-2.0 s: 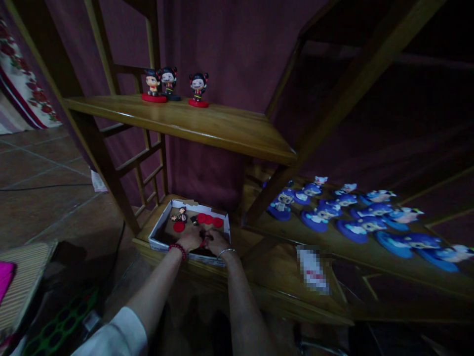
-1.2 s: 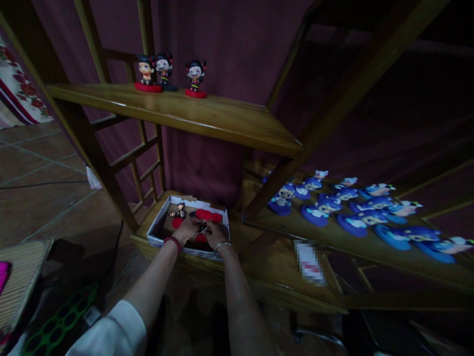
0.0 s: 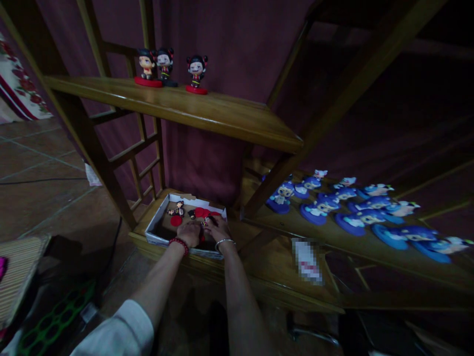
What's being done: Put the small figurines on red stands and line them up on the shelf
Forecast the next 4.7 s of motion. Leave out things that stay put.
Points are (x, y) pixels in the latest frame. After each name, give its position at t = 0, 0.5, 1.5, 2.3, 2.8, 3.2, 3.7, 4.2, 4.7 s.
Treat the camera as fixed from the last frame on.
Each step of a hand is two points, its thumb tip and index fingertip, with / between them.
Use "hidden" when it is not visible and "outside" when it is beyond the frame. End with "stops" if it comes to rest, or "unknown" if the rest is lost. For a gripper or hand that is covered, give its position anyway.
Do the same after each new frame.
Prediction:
black-haired figurine with red outfit: (210, 222) (211, 220) (210, 220) (213, 220) (213, 217) (213, 214) (214, 210) stops
round red stand: (202, 237) (202, 237) (201, 236) (203, 234) (199, 226) (203, 220) (205, 215) stops
left hand: (196, 241)/(200, 235) (184, 220)/(185, 212) (197, 236)/(197, 234) (198, 236)/(201, 231) (199, 225)/(201, 224) (205, 222)/(209, 215) (208, 219)/(211, 212) (204, 214)/(206, 210) (204, 211)/(206, 212)
right hand: (207, 218)/(207, 217) (208, 216)/(211, 214) (208, 217)/(210, 214) (210, 216)/(212, 214) (211, 213)/(212, 213) (213, 211)/(215, 206) (213, 211)/(216, 203) stops

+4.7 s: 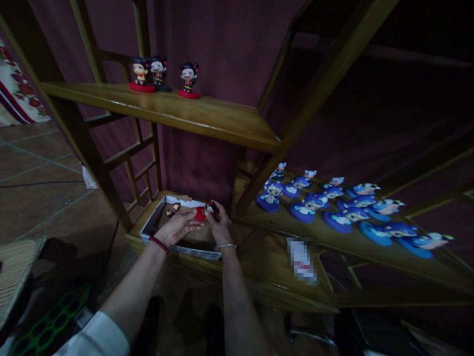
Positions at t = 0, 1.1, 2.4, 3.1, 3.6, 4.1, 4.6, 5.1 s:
black-haired figurine with red outfit: (210, 210) (209, 211) (174, 230) (120, 266) (142, 264) hidden hidden hidden
round red stand: (200, 214) (199, 215) (163, 249) (137, 269) (132, 295) (122, 303) hidden (166, 294)
left hand: (199, 211)/(201, 212) (199, 211)/(201, 215) (154, 231)/(173, 250) (120, 244)/(154, 272) (113, 295)/(139, 270) unknown
right hand: (207, 211)/(211, 201) (206, 213)/(208, 203) (168, 245)/(168, 215) (111, 308)/(113, 237) (125, 300)/(125, 233) unknown

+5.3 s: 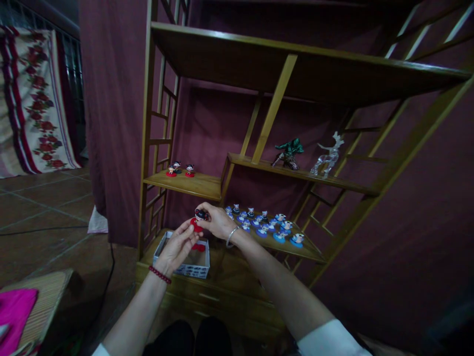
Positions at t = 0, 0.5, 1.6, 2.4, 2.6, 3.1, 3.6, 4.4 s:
black-haired figurine with red outfit: (200, 215) (195, 214) (184, 206) (184, 194) (184, 190) (190, 183) (198, 177) (201, 175)
round red stand: (196, 225) (193, 225) (182, 216) (182, 202) (183, 199) (190, 192) (198, 185) (200, 182)
left hand: (195, 227)/(197, 221) (191, 223)/(193, 222) (179, 215)/(181, 213) (179, 203)/(181, 200) (181, 199)/(182, 196) (188, 192)/(189, 189) (196, 184)/(197, 182) (191, 184)/(196, 178)
right hand: (199, 221)/(196, 213) (195, 220)/(189, 212) (185, 212)/(180, 200) (185, 198)/(184, 190) (186, 198)/(187, 185) (187, 197)/(189, 188) (194, 188)/(197, 181) (198, 185)/(201, 177)

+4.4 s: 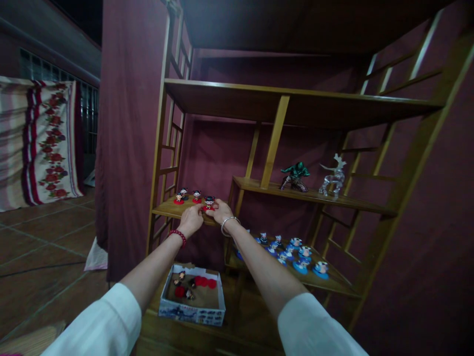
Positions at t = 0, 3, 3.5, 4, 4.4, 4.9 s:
left hand: (200, 213)/(205, 206) (212, 208)/(211, 208) stops

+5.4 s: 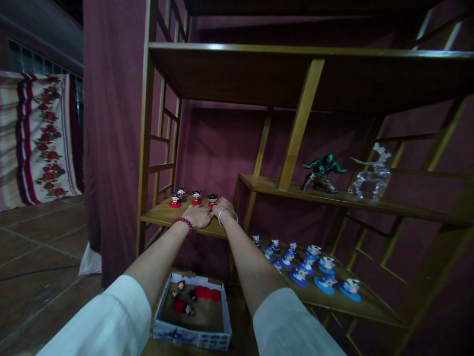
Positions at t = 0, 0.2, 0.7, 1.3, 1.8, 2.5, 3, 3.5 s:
left hand: (215, 212)/(213, 213) (215, 212)/(213, 213) (215, 212)/(213, 212) (216, 213)/(213, 212) (214, 212)/(213, 212) (208, 213)/(206, 216) (209, 225)/(207, 226) (207, 251)/(207, 230)
right hand: (213, 208)/(217, 203) (214, 208)/(217, 202) (213, 207)/(217, 202) (213, 207)/(216, 204) (213, 207)/(216, 203) (217, 212)/(222, 204) (214, 222)/(209, 220) (211, 240)/(206, 229)

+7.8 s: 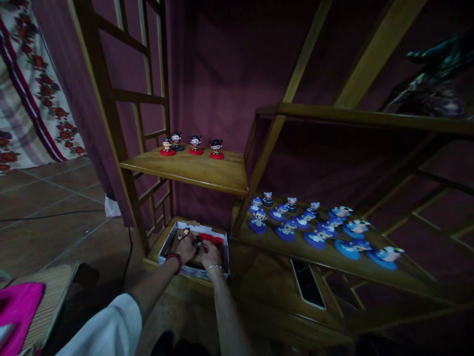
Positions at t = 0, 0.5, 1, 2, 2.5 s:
black-haired figurine with dark outfit: (199, 244) (197, 247) (194, 254) (186, 262) (186, 271)

